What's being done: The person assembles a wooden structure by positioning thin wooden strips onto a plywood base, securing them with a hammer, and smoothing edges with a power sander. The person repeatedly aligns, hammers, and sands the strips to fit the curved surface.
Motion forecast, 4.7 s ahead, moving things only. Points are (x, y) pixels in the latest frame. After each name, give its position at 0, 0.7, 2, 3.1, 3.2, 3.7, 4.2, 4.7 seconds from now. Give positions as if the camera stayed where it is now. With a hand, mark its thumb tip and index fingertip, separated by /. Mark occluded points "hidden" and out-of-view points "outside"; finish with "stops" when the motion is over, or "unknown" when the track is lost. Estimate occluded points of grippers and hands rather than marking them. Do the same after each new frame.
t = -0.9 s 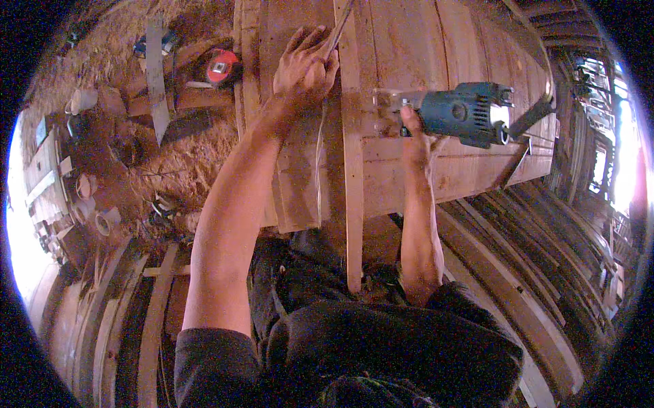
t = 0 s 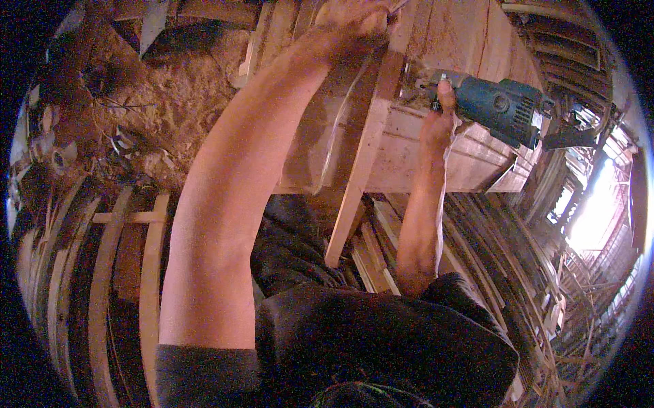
teal handheld power trim router: (488, 105) (485, 103) (487, 61) (496, 8) (496, 8) outside outside outside
left hand: (394, 10)/outside (400, 13)/outside (390, 16)/outside (385, 15)/outside (385, 16)/outside (390, 24)/outside stops
right hand: (434, 84)/(439, 76) (447, 86)/(446, 78) (442, 40)/(450, 36) outside outside outside outside outside

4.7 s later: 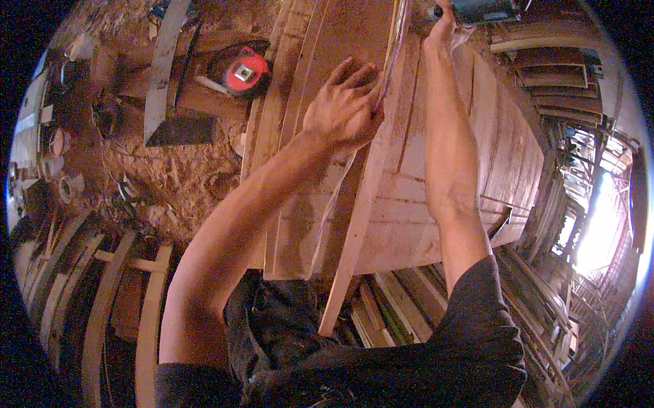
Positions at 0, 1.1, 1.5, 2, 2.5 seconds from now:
teal handheld power trim router: (480, 9) outside (507, 74) (464, 190) (466, 182)
left hand: (378, 109)/(382, 79) (377, 108)/(385, 74) (365, 102)/(375, 73) (376, 101)/(386, 71) (379, 98)/(386, 69)
right hand: outside/(451, 6) outside (463, 55)/(464, 51) (410, 176)/(426, 164) (418, 170)/(419, 157)

